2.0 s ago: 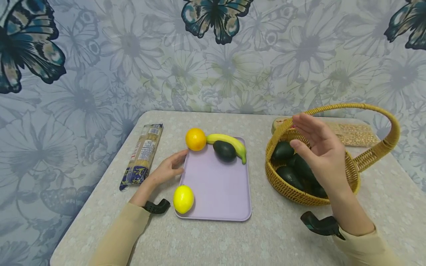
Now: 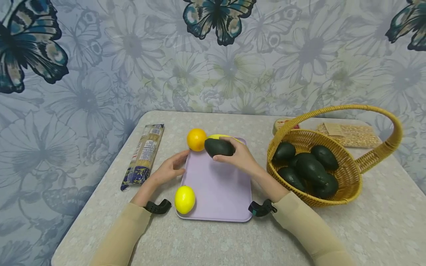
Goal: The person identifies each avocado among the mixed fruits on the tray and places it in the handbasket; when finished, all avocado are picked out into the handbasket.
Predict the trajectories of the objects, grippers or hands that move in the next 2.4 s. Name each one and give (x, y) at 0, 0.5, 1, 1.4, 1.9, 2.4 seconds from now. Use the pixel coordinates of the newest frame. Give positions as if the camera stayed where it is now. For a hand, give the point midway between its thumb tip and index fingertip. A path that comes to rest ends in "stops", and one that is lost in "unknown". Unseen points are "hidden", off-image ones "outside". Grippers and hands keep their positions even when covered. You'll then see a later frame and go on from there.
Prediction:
dark green avocado: (220, 148) (248, 156) (329, 159) (343, 161) (339, 165) hidden
right hand: (211, 147) (241, 156) (320, 158) (336, 158) (331, 161) unknown

